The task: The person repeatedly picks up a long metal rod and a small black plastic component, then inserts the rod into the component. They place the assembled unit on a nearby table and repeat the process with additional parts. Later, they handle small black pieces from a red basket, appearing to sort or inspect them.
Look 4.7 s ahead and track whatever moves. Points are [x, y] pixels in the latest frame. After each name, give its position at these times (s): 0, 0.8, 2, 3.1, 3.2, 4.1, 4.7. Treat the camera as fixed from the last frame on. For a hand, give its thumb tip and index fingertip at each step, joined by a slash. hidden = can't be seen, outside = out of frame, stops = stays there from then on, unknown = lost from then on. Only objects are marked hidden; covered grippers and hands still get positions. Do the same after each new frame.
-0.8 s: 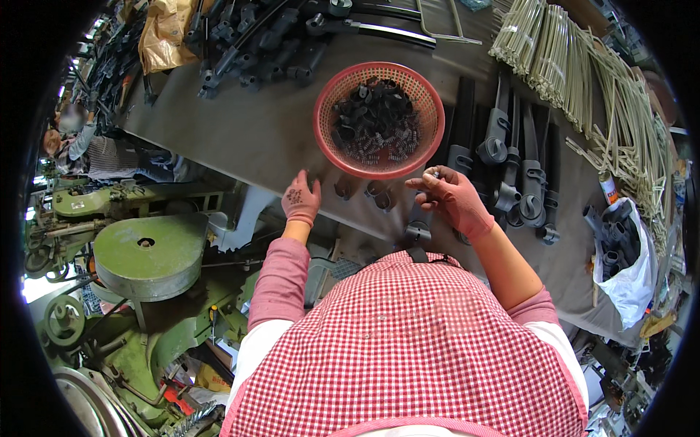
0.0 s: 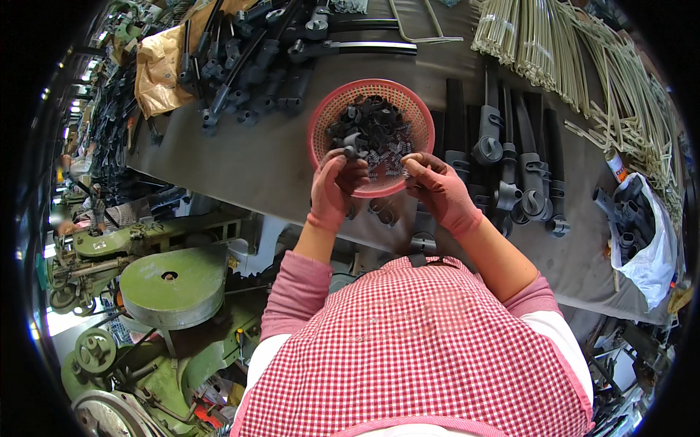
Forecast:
small black plastic piece: [351, 150] [331, 211] [368, 249] [363, 218] stops
small black plastic piece: hidden hidden hidden hidden hidden [342, 145] [348, 224]
small metal coil spring: [406, 169] [344, 227] hidden hidden hidden hidden hidden
small metal coil spring: hidden hidden hidden [410, 187] [406, 189] [385, 172] [354, 234]
left hand: [343, 157]/[346, 153] [335, 234]/[337, 223] [359, 257]/[364, 247] [334, 161]/[332, 161] [333, 160]/[331, 159] [340, 157]/[347, 153] [340, 232]/[347, 225]
right hand: [413, 164]/[406, 161] [362, 224]/[352, 212] [372, 259]/[370, 258] [420, 183]/[414, 183] [418, 186]/[411, 186] [390, 180]/[387, 167] [362, 241]/[354, 228]

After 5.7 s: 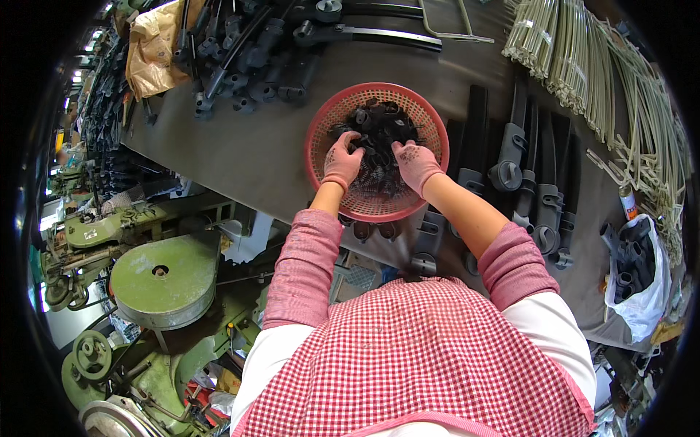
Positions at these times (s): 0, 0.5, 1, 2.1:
small black plastic piece: hidden [363, 165] [350, 141] [344, 244]
handful of small metal springs: hidden [407, 157] [395, 159] [408, 262]
left hand: [363, 150]/[356, 135] [365, 161]/[362, 155] [348, 152]/[356, 152] [350, 248]/[341, 238]
right hand: [407, 161]/[400, 148] [409, 144]/[399, 139] [396, 147]/[386, 145] [404, 244]/[395, 243]

